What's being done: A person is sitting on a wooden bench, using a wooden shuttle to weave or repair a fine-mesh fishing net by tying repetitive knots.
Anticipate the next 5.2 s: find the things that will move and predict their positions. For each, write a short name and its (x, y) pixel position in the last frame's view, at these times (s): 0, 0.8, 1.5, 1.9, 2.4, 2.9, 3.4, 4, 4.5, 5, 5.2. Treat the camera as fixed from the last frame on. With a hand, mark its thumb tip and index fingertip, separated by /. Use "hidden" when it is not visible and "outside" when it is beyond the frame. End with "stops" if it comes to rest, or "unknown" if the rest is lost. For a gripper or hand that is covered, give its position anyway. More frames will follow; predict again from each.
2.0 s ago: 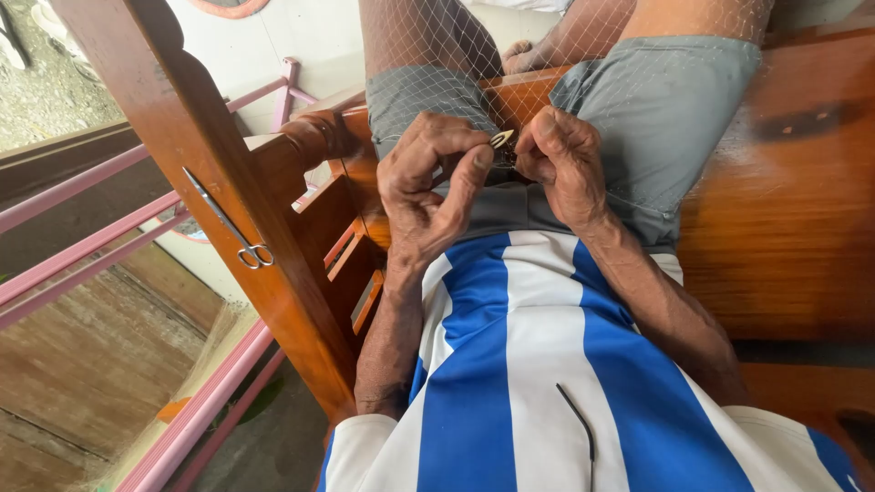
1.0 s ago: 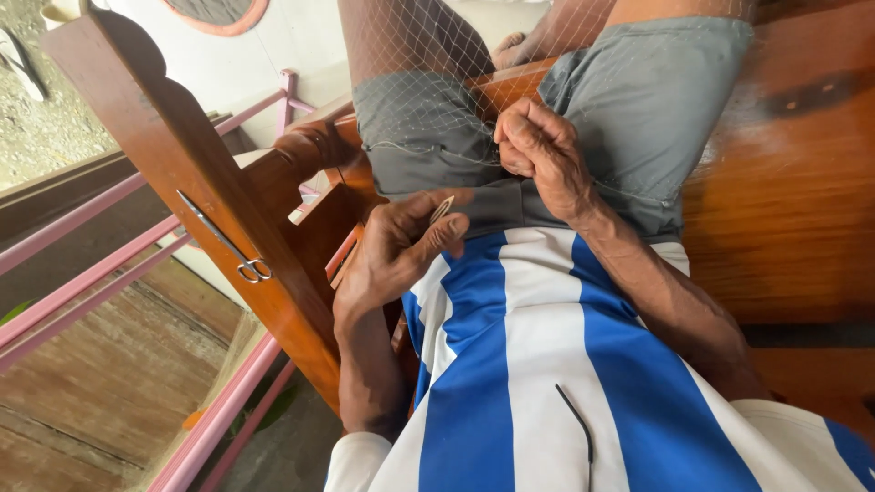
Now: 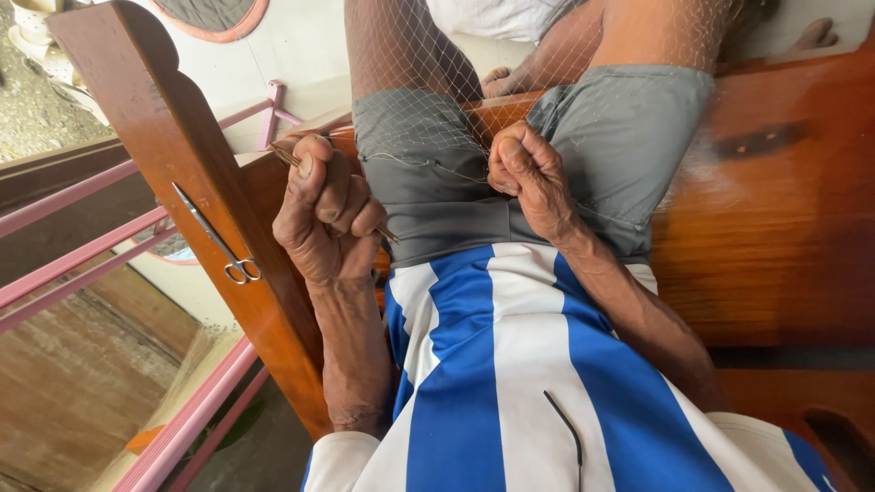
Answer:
wooden netting shuttle: (332, 193) (382, 215) (459, 161) (466, 164) (473, 154) (487, 163) (503, 173) hidden hidden hidden hidden
fine-mesh fishing net: (485, 102) (484, 103) (481, 100) (481, 100) (491, 86) (494, 81) (489, 86) (486, 102) (477, 107) (465, 119) (473, 118)
left hand: (316, 164)/(324, 153) (418, 223)/(432, 225) (460, 158)/(466, 144) (471, 158)/(473, 164) (488, 161)/(504, 109) (527, 170)/(544, 145) (502, 210)/(525, 197) (448, 236)/(440, 232) (484, 357)/(517, 341) (506, 368)/(529, 379) (460, 343)/(492, 342)
right hand: (507, 141)/(493, 161) (497, 164)/(498, 171) (515, 155)/(497, 175) (512, 158)/(495, 178) (511, 151)/(499, 177) (500, 158)/(496, 171) (496, 147)/(488, 168) (527, 143)/(506, 172) (518, 146)/(505, 178) (493, 152)/(507, 178) (514, 156)/(516, 173)

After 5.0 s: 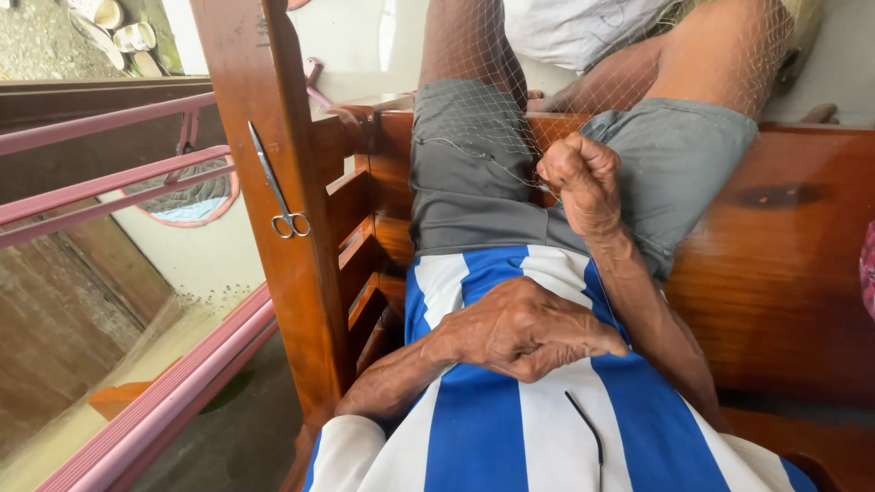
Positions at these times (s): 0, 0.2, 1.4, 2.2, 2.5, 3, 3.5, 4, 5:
wooden netting shuttle: hidden hidden hidden (596, 158) (606, 149) (618, 163) (602, 183) (607, 187) (624, 196)
steel scissors: (276, 189) (276, 189) (276, 189) (230, 177) (348, 178) (547, 180) (525, 209) (536, 201) (541, 195)
fine-mesh fishing net: (533, 116) (539, 117) (551, 82) (532, 114) (531, 111) (525, 107) (543, 109) (550, 109) (560, 109)
left hand: (583, 337)/(600, 352) (539, 309)/(569, 312) (579, 164)/(594, 120) (234, 195)/(250, 187) (273, 234)/(311, 209) (533, 193)/(545, 177) (511, 247)/(527, 214) (525, 236)/(544, 205) (516, 228)/(552, 204)
right hand: (555, 151)/(561, 179) (571, 159)/(569, 177) (552, 197)/(546, 202) (574, 144)/(553, 151) (581, 140)/(563, 168) (584, 145)/(575, 183) (567, 170)/(567, 203) (572, 168)/(576, 211) (580, 169)/(576, 213)

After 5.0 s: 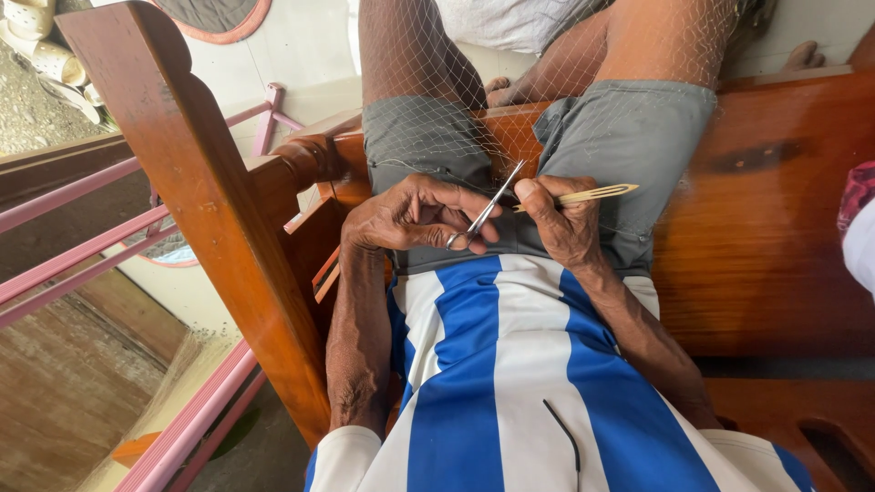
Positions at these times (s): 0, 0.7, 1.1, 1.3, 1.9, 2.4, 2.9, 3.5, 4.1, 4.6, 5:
wooden netting shuttle: (576, 197) (578, 193) (598, 144) (559, 96) (560, 167) (556, 171) (554, 183) (544, 172) (539, 178) (529, 172) (531, 179)
steel scissors: (487, 212) (448, 226) (391, 243) (399, 236) (424, 218) (429, 134) (429, 142) (441, 141) (443, 148) (446, 229) (461, 236)
fine-mesh fishing net: (498, 116) (490, 113) (489, 114) (489, 114) (483, 115) (479, 113) (476, 118) (480, 119) (476, 122) stops
left hand: (464, 251)/(497, 222) (432, 266)/(458, 231) (393, 284)/(405, 241) (392, 272)/(409, 232) (432, 256)/(431, 208) (454, 163)/(404, 116) (451, 169)/(412, 126) (462, 173)/(422, 124) (460, 182)/(425, 133) (453, 269)/(440, 208) (465, 265)/(453, 214)
right hand: (525, 177)/(533, 219) (558, 164)/(509, 176) (561, 129)/(555, 101) (526, 78)/(487, 87) (496, 164)/(489, 162) (497, 160)/(487, 164) (490, 172)/(483, 167) (497, 169)/(489, 179) (494, 181)/(492, 191) (482, 187)/(473, 195) (485, 188)/(472, 196)

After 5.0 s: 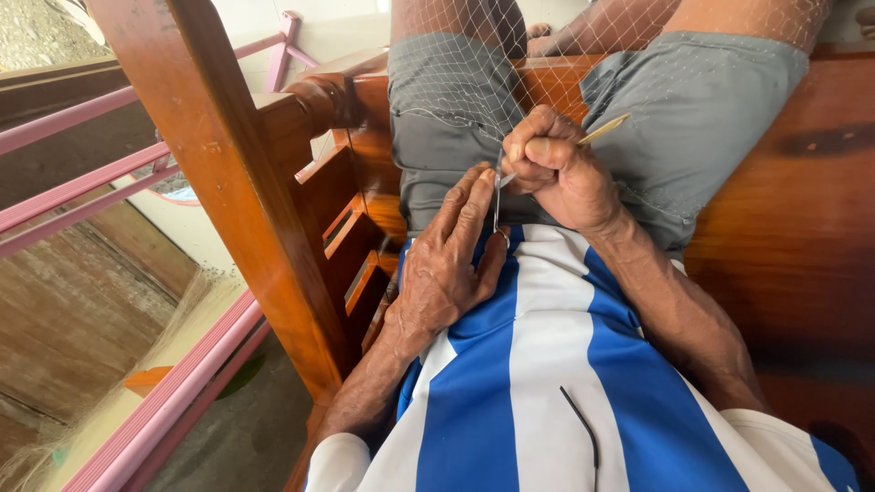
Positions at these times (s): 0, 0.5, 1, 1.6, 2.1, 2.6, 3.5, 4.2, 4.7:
wooden netting shuttle: (585, 139) (575, 171) (575, 170) (582, 166) (610, 108) (576, 130) (527, 162) (516, 179) (531, 172)
steel scissors: (498, 198) (504, 198) (507, 184) (510, 171) (264, 187) (231, 221) (229, 235) stops
fine-mesh fishing net: (525, 66) (524, 68) (525, 68) (528, 66) (527, 67) (499, 75) (470, 93) (440, 109) (461, 102)
left hand: (497, 230)/(493, 173) (505, 234)/(500, 176) (507, 225)/(507, 168) (502, 217)/(511, 161) (315, 229)/(303, 189) (233, 259)/(220, 233) (245, 261)/(214, 246) (431, 182)/(441, 188) (446, 183)/(450, 173)
right hand: (529, 146)/(513, 154) (520, 151)/(507, 152) (518, 144)/(510, 150) (524, 138)/(517, 145) (553, 88)/(549, 100) (519, 132)/(518, 119) (466, 181)/(473, 176) (465, 192)/(471, 190) (482, 168)/(487, 171)

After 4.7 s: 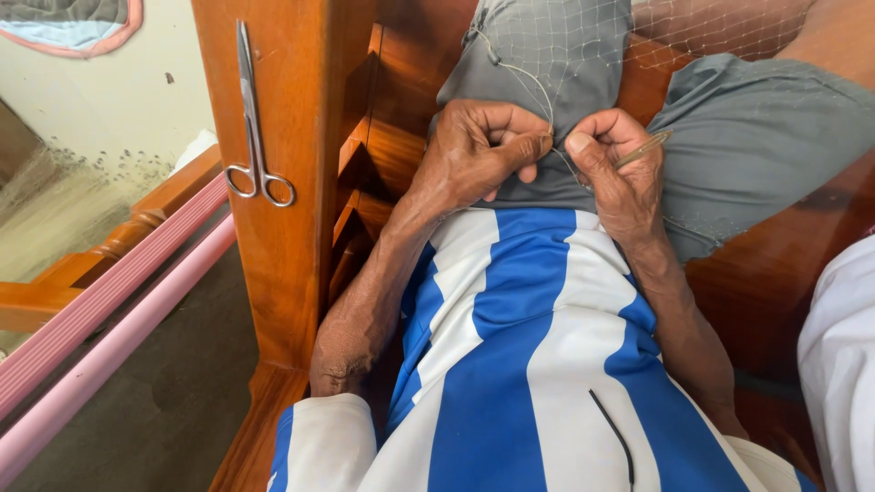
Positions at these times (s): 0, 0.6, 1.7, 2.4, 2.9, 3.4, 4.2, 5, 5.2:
wooden netting shuttle: (630, 157) (639, 122) (652, 82) (652, 92) (663, 77) (734, 118) (485, 176) (552, 172) (537, 156)
fine-mesh fishing net: (608, 48) (604, 47) (596, 48) (599, 56) (608, 39) (641, 40) (691, 42) (656, 44) (658, 48)
left hand: (546, 143)/(553, 133) (545, 135)/(547, 143) (537, 140)/(538, 147) (539, 143)/(542, 143) (540, 136)/(543, 136) (558, 131)/(534, 147) (440, 101)/(487, 156) (598, 179)/(575, 210) (586, 165)/(565, 194)
right hand: (573, 136)/(572, 140) (581, 99)/(558, 96) (563, 85)/(563, 97) (573, 100)/(572, 113) (575, 90)/(572, 101) (683, 137)/(668, 113) (602, 208)/(572, 213) (650, 182)/(652, 188) (657, 174)/(658, 181)

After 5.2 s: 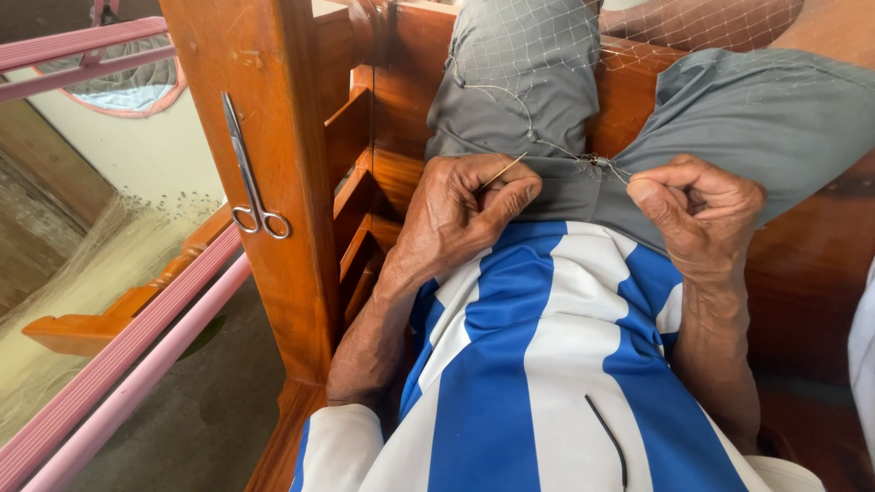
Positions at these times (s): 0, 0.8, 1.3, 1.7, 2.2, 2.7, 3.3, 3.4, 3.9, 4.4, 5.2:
wooden netting shuttle: (494, 178) (431, 147) (426, 139) (437, 132) (453, 121) (470, 110) (485, 109) (487, 106) (555, 177) (630, 256) (533, 226)
fine-mesh fishing net: (591, 68) (580, 70) (581, 67) (577, 66) (561, 66) (548, 66) (562, 63) (568, 61) (605, 40) (599, 42) (616, 42)
left hand: (538, 182)/(525, 210) (472, 146)/(460, 176) (464, 142)/(456, 169) (452, 120)/(438, 163) (415, 109)/(453, 94) (466, 115)/(473, 116) (481, 105)/(486, 119) (484, 101)/(489, 110) (569, 99)/(552, 90) (623, 306)/(662, 294) (537, 200)/(543, 177)
right hand: (633, 180)/(637, 186) (603, 158)/(610, 161) (627, 153)/(632, 161) (574, 172)/(580, 166) (510, 140)/(514, 139) (508, 137)/(511, 149) (509, 143)/(512, 159) (510, 143)/(512, 159) (527, 161)/(538, 160) (514, 156)/(509, 163) (555, 138)/(546, 148)

